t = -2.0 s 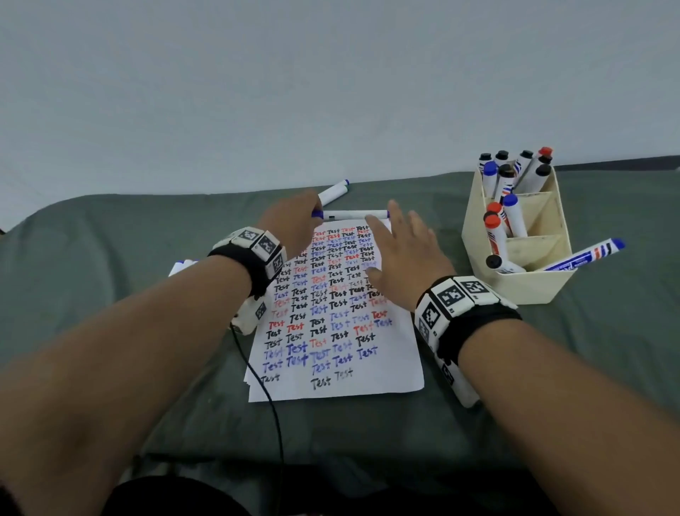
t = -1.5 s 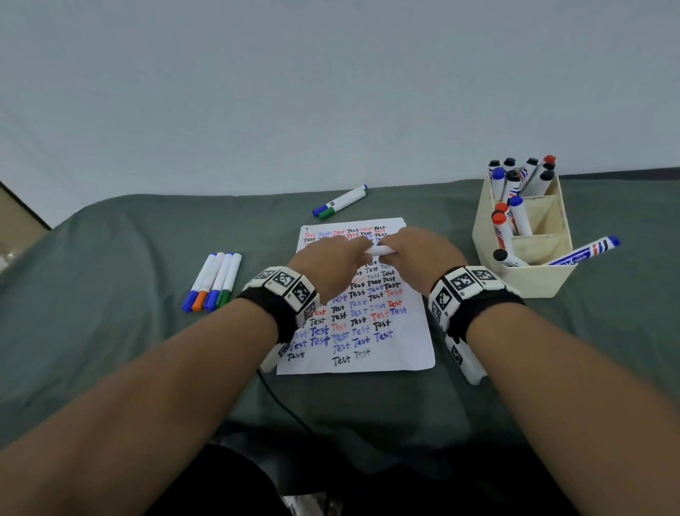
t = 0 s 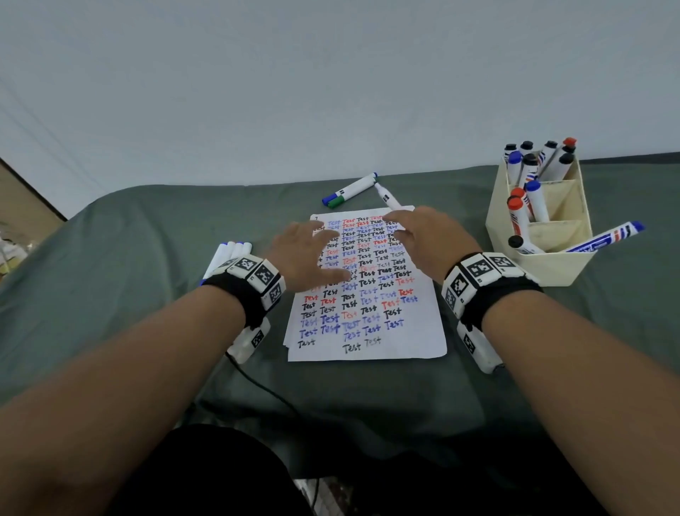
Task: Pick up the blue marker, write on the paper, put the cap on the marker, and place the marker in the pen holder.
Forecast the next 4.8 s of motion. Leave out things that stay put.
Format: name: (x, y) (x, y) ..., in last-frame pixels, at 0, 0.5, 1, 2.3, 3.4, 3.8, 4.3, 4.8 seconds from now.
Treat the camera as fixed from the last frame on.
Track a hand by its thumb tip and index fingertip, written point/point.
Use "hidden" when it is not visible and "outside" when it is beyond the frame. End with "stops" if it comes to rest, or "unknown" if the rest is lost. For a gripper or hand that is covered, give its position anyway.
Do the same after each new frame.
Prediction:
white marker with blue end: (390, 199) (405, 211) (439, 253) (436, 262) (446, 259) (444, 258) (450, 255) (452, 255)
left hand: (353, 275)/(335, 232) (365, 321)/(351, 258) (365, 322)/(351, 258) (382, 334)/(369, 268) stops
right hand: (397, 228)/(386, 212) (392, 217)/(389, 215) (408, 266)/(425, 256) (404, 283)/(418, 277) (414, 283)/(426, 275) (414, 286)/(425, 278) (420, 287)/(429, 276) (421, 284)/(430, 275)

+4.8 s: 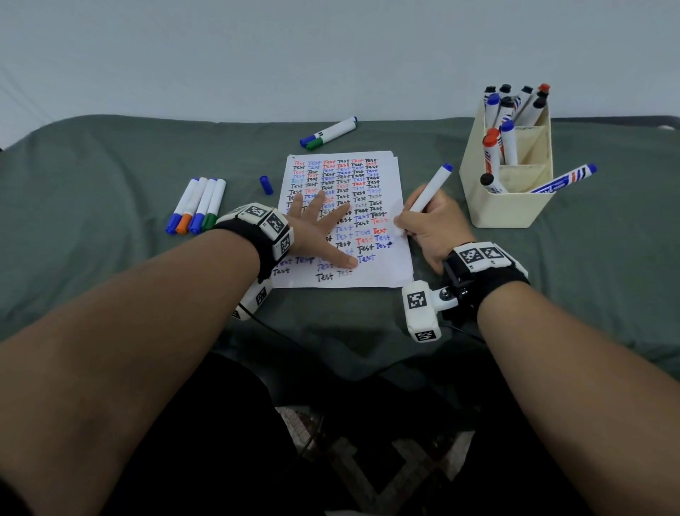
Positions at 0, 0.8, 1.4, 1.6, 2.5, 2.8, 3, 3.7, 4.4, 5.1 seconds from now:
white marker with blue end: (428, 194) (420, 195) (416, 194) (414, 193) (410, 190) (410, 191) (413, 192) (439, 118) (542, 116) (535, 149)
blue marker cap: (266, 185) (271, 182) (275, 180) (309, 175) (368, 181) (367, 184) (371, 188) (399, 158) (514, 165) hidden
left hand: (358, 266)/(346, 208) (325, 211)/(319, 183) (266, 179)/(271, 182) (300, 172)/(303, 169) (353, 175)/(361, 179) (350, 178)/(357, 182) (365, 185)/(364, 185) (374, 241)/(341, 191) stops
right hand: (397, 222)/(406, 212) (416, 191)/(404, 193) (407, 200)/(409, 191) (410, 198)/(408, 189) (411, 195)/(405, 185) (408, 196)/(404, 186) (413, 196)/(407, 190) (441, 111)/(471, 71) (540, 101)/(561, 47) (531, 132)/(530, 113)

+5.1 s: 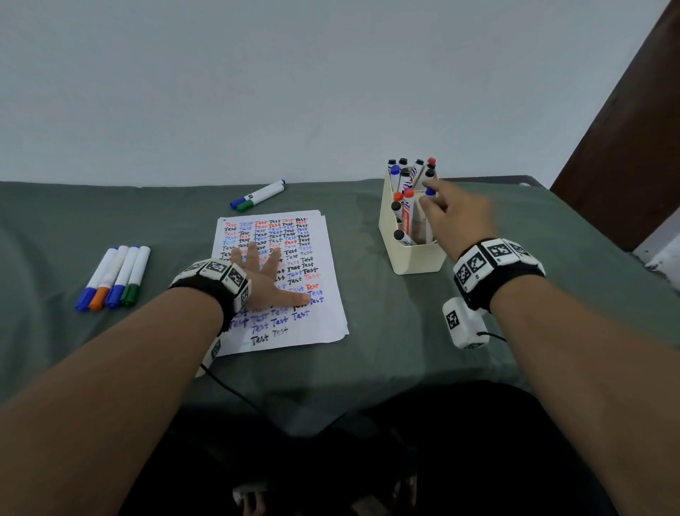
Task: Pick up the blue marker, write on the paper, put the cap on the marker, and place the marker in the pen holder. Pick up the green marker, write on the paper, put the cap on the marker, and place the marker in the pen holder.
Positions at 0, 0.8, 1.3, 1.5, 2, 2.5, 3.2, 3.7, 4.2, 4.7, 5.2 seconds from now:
white marker with blue end: (429, 211) (413, 223) stops
white marker with blue printed label: (257, 193) (257, 193) (257, 193) (257, 193) (257, 193) (261, 191) (278, 209) (295, 237) (304, 198) (307, 232) (304, 223)
blue marker cap: (237, 202) (237, 202) (237, 202) (237, 202) (239, 201) (242, 200) (248, 211) (216, 226) (184, 240) (188, 242) (187, 246)
left hand: (310, 297)/(274, 251) (311, 296)/(275, 251) (306, 303)/(277, 253) (304, 272)/(274, 251) (248, 213)/(233, 212) (245, 208)/(242, 195) (256, 211)/(258, 213) (285, 240)/(274, 239) (184, 248)/(182, 235) (194, 253)/(195, 231) (285, 333)/(277, 271)
right hand: (425, 196)/(423, 181) (316, 208)/(324, 174) (303, 270)/(312, 240) (299, 271)/(311, 242) (296, 266)/(317, 239) (296, 263)/(316, 241) (306, 239)/(310, 193) (304, 240)/(307, 244) (297, 235)/(292, 209) (315, 231)/(304, 219) (304, 226)/(306, 220)

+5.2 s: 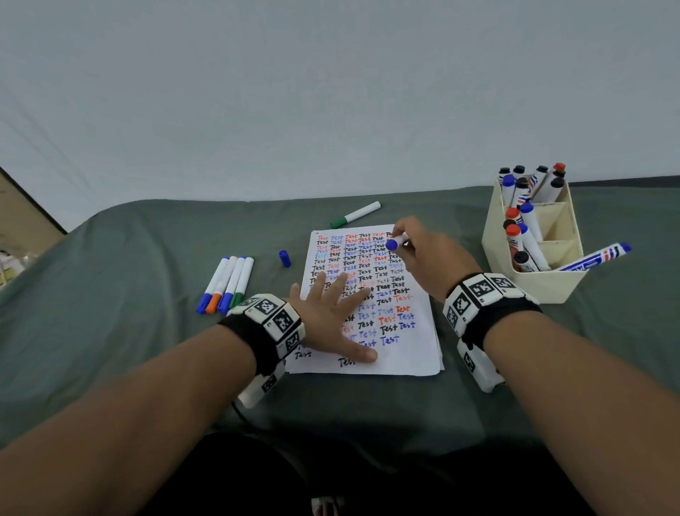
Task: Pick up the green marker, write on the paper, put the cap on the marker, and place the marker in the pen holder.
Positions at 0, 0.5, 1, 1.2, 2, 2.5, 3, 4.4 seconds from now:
white marker with blue printed label: (397, 241) (409, 255) (435, 280) (436, 289) (436, 293) (438, 293) (438, 292) (447, 292)
right hand: (397, 244)/(400, 238) (393, 264)/(403, 248) (408, 292)/(417, 289) (411, 301)/(420, 297) (408, 304)/(416, 302) (411, 304)/(419, 302) (409, 307)/(418, 304) (418, 306)/(427, 304)

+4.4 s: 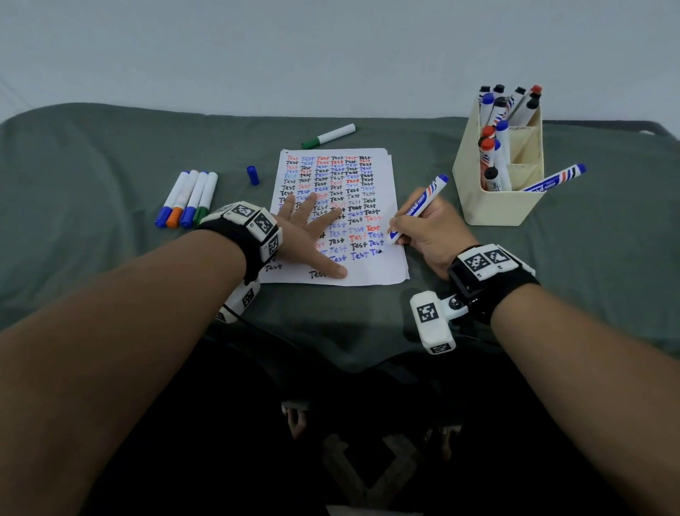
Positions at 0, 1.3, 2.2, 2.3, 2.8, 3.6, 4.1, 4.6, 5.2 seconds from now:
white marker with blue printed label: (419, 207) (424, 205) (409, 205) (407, 203) (390, 203) (385, 202) (394, 201) (393, 198) (418, 165)
blue marker cap: (253, 174) (253, 174) (258, 171) (258, 171) (261, 169) (352, 180) (361, 182) (359, 184) (392, 199)
left hand: (347, 276)/(339, 211) (347, 275)/(339, 212) (312, 202)/(309, 181) (293, 186)/(290, 166) (260, 171)/(259, 172) (347, 177)/(348, 180) (351, 175)/(355, 182) (358, 232)/(328, 184) (361, 238)/(331, 196)
right hand: (390, 223)/(399, 220) (395, 220)/(403, 216) (413, 202)/(404, 199) (409, 204)/(411, 198) (403, 208)/(399, 198) (403, 209)/(398, 196) (405, 208)/(401, 194) (410, 202)/(414, 200) (429, 135)/(427, 139)

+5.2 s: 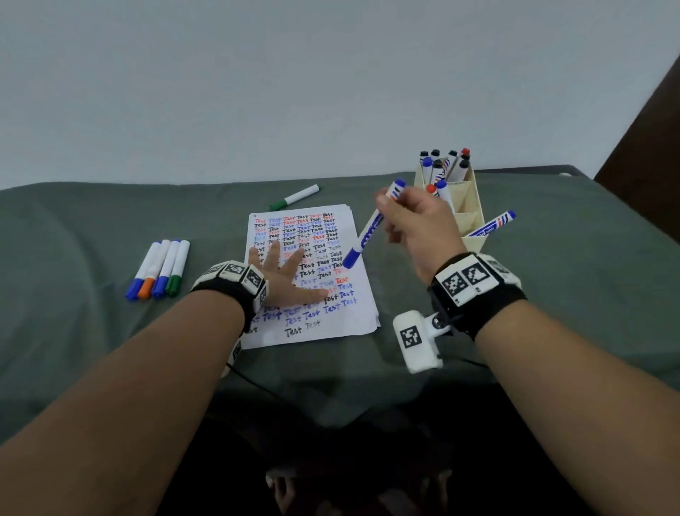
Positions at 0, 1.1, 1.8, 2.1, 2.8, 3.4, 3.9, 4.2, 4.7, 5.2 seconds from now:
white marker with blue printed label: (374, 223) (445, 185) hidden hidden (449, 194) stops
white marker with green cap: (294, 197) (294, 197) (294, 197) (294, 197) (294, 197) (299, 195) (307, 185) (329, 226) (332, 242) (326, 234)
blue marker with striped label: (488, 227) hidden (450, 213) (450, 215) (449, 221) stops
left hand: (330, 292)/(301, 252) (330, 293)/(300, 251) (330, 293)/(300, 252) (330, 293)/(301, 252) (323, 288)/(298, 261) (289, 205)/(281, 199) (289, 189)/(285, 196) (307, 220)/(309, 228) (321, 243)/(309, 249) (270, 222)/(264, 222)
right hand: (379, 199)/(377, 203) (467, 201)/(452, 169) (449, 219)/(444, 174) (405, 220)/(414, 159) (328, 267)/(338, 233) (327, 277)/(336, 239) (329, 253)/(340, 221) (344, 238)/(341, 215) (340, 243)/(347, 249) (339, 240)/(347, 244)

